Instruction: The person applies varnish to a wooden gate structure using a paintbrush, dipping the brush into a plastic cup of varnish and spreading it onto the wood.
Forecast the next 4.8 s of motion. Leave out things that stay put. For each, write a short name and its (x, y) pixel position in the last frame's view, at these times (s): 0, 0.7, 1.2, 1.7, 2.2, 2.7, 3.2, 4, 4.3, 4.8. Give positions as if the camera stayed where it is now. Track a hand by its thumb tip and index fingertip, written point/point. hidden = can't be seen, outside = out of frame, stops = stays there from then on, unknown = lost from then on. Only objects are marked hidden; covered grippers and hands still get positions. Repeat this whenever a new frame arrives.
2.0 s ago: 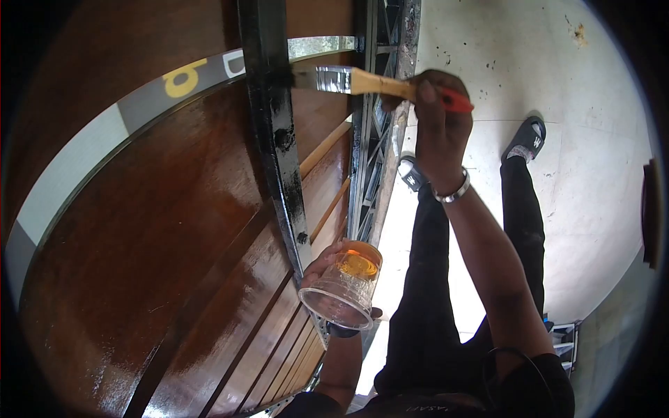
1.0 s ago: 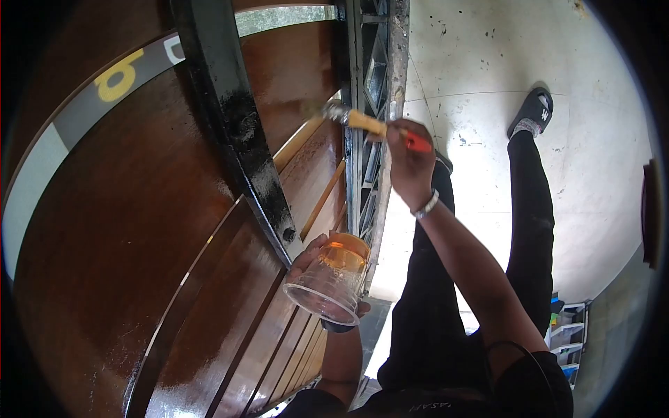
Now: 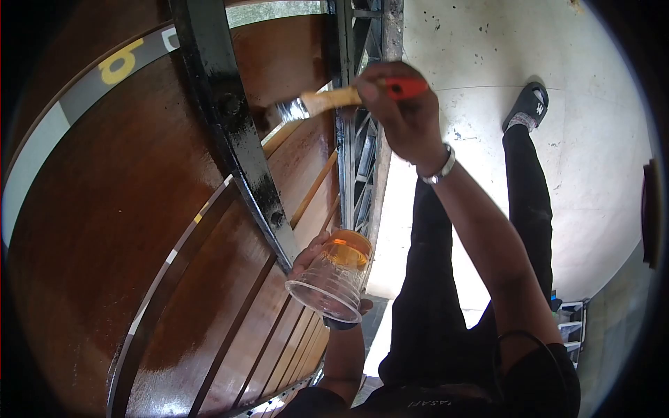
paintbrush with orange-tipped wooden handle: (337, 98) (340, 104) (337, 85) (344, 93) (348, 118) (364, 44) (363, 104) (357, 94) (345, 9) (350, 56)
clear plastic cup of varnish: (332, 276) (347, 270) (346, 274) (346, 275) (344, 274) (338, 282) (342, 278) (332, 285) (322, 289) (340, 280)
left hand: (385, 300)/(307, 259) (392, 300)/(314, 258) (386, 307)/(317, 254) (394, 312)/(315, 258) (387, 314)/(320, 254) (371, 314)/(313, 259) (387, 308)/(320, 245) (370, 317)/(298, 256) (373, 319)/(283, 272) (383, 313)/(301, 259)
right hand: (367, 88)/(367, 71) (369, 108)/(361, 92) (377, 81)/(368, 70) (378, 94)/(373, 77) (374, 118)/(371, 108) (386, 47)/(384, 37) (378, 103)/(378, 97) (368, 102)/(370, 93) (401, 11)/outside (366, 65)/(366, 55)

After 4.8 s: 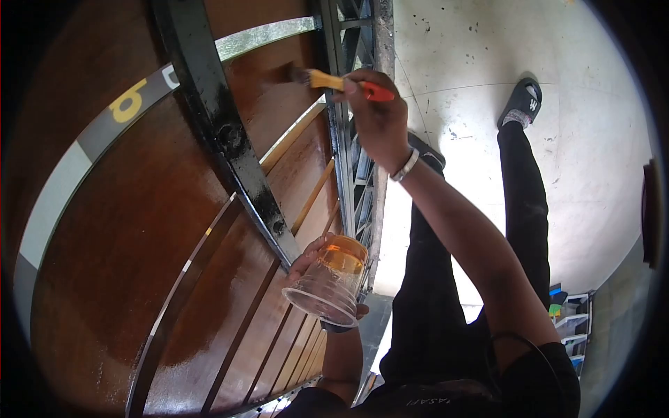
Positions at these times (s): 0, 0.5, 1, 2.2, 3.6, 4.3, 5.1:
paintbrush with orange-tipped wooden handle: (332, 83) (347, 44) (338, 125) hidden outside outside outside
clear plastic cup of varnish: (329, 281) (332, 285) (310, 310) outside outside (480, 417) (487, 417)
left hand: (367, 308)/(297, 264) (376, 316)/(300, 270) (356, 332)/(287, 287) outside outside outside/(472, 416) (496, 417)/outside
right hand: (347, 90)/(347, 79) (367, 49)/(367, 44) (360, 130)/(360, 121) unknown

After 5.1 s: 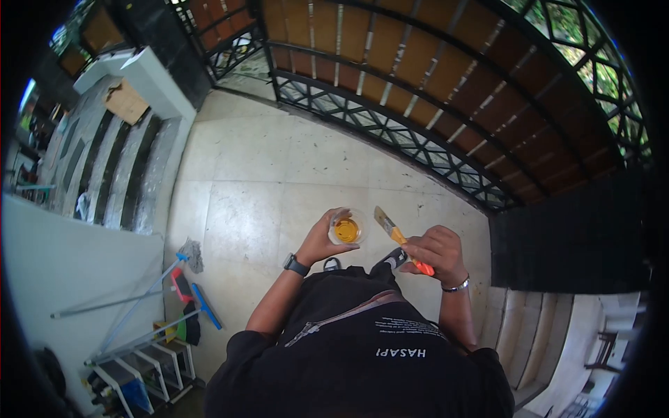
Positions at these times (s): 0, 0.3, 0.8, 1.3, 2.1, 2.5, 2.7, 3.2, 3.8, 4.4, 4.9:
paintbrush with orange-tipped wooden handle: (401, 240) (416, 244) (410, 235) (412, 233) (388, 235) (420, 242) (449, 235) (524, 228) (558, 242) (558, 212) (529, 198)
clear plastic cup of varnish: (347, 228) (361, 237) (358, 223) (350, 223) (361, 225) (381, 219) (410, 214) (495, 206) (547, 219) (552, 191) (531, 177)
left hand: (356, 249)/(348, 210) (365, 257)/(362, 221) (367, 242)/(358, 204) (360, 240)/(348, 202) (367, 246)/(363, 206) (387, 242)/(381, 198) (412, 237)/(412, 195) (494, 223)/(498, 191) (545, 233)/(549, 209) (551, 200)/(554, 188) (528, 183)/(534, 177)
right hand: (401, 267)/(405, 245) (408, 264)/(416, 250) (403, 254)/(413, 242) (419, 240)/(426, 232) (395, 239)/(400, 233) (429, 250)/(433, 244) (455, 245)/(460, 240) (531, 238)/(530, 235) (565, 255)/(563, 252) (564, 225)/(560, 221) (527, 199)/(530, 203)

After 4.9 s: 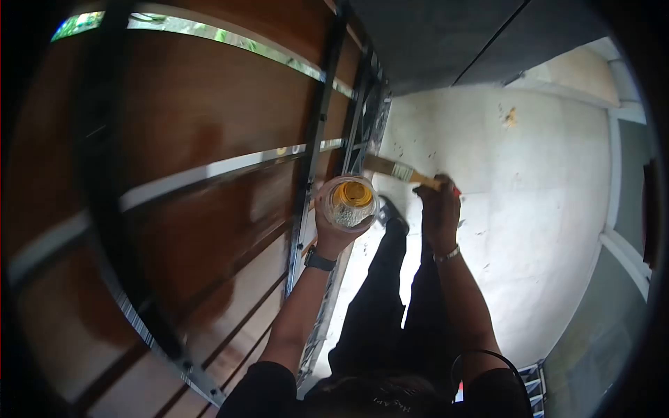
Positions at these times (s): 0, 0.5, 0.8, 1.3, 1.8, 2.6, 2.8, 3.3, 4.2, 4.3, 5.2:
paintbrush with orange-tipped wooden handle: (414, 177) (356, 141) (369, 139) (369, 142) (370, 137) (368, 139) (363, 135) (369, 127) (374, 118) (368, 113) (359, 113)
clear plastic cup of varnish: (350, 203) (355, 214) (356, 217) (357, 222) (359, 216) (354, 214) (354, 214) (352, 211) (355, 208) (354, 209) (358, 203)
left hand: (377, 217)/(344, 181) (368, 220)/(353, 200) (361, 215)/(350, 201) (374, 238)/(351, 205) (376, 234)/(352, 201) (373, 227)/(346, 200) (375, 227)/(350, 199) (372, 233)/(340, 196) (376, 226)/(344, 192) (376, 228)/(343, 192) (379, 222)/(346, 187)
right hand: (421, 191)/(431, 178) (384, 140)/(372, 138) (388, 142)/(380, 140) (385, 145)/(379, 143) (383, 141)/(379, 140) (375, 143)/(375, 141) (366, 137)/(367, 133) (379, 127)/(375, 127) (382, 122)/(381, 120) (378, 115)/(374, 113) (376, 116)/(369, 115)

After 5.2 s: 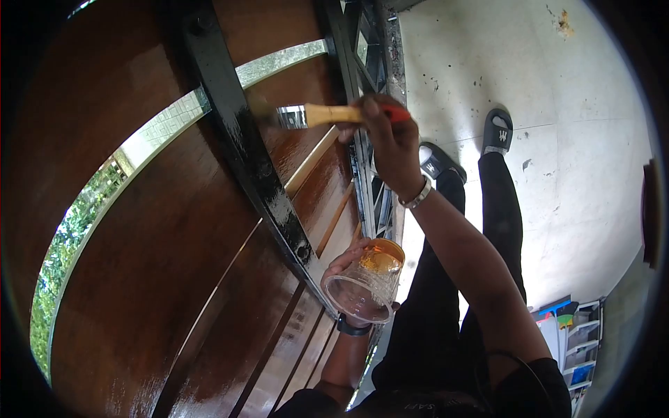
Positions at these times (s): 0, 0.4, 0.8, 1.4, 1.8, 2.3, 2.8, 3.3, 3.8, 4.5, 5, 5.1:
paintbrush with orange-tipped wooden handle: (329, 115) (337, 81) (334, 127) (371, 78) (359, 131) (343, 73) (336, 54) (321, 66) (361, 68) (344, 72) (348, 111) (340, 149)
clear plastic cup of varnish: (367, 283) (371, 282) (380, 282) (378, 288) (370, 293) (363, 299) (367, 303) (366, 312) (371, 315) (371, 323) stops
left hand: (400, 307)/(346, 258) (400, 308)/(350, 250) (412, 309)/(371, 247) (409, 313)/(367, 254) (405, 316)/(361, 263) (400, 325)/(352, 272) (408, 327)/(358, 272) (402, 336)/(339, 284) (407, 338)/(347, 286) (406, 343)/(358, 293) (407, 345)/(347, 302) (408, 348)/(348, 304)
right hand: (364, 110)/(351, 106) (372, 65)/(356, 68) (374, 114)/(358, 112) (386, 86)/(385, 79) (362, 132)/(363, 130) (352, 79)/(353, 73) (349, 55)/(347, 49) (339, 70)/(333, 61) (379, 73)/(375, 64) (388, 60)/(372, 59) (374, 112)/(364, 104) (378, 146)/(363, 139)

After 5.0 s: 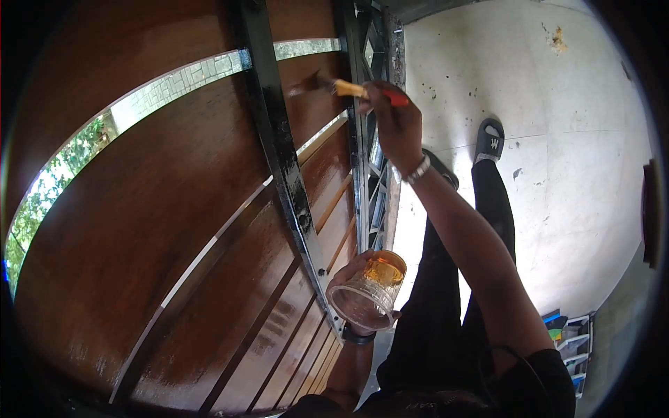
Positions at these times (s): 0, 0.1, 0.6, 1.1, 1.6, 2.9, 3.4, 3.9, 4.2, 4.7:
paintbrush with orange-tipped wooden handle: (358, 91) (350, 116) (367, 114) (408, 162) outside hidden hidden hidden hidden hidden
clear plastic cup of varnish: (369, 292) (369, 293) (373, 301) (358, 343) outside outside outside outside outside outside
left hand: (404, 316)/(345, 265) (406, 318)/(347, 267) (405, 324)/(354, 274) (390, 344)/(351, 335) outside outside outside outside outside outside
right hand: (380, 91)/(371, 87) (382, 114)/(369, 111) (381, 118)/(374, 112) (426, 160)/(422, 152) unknown

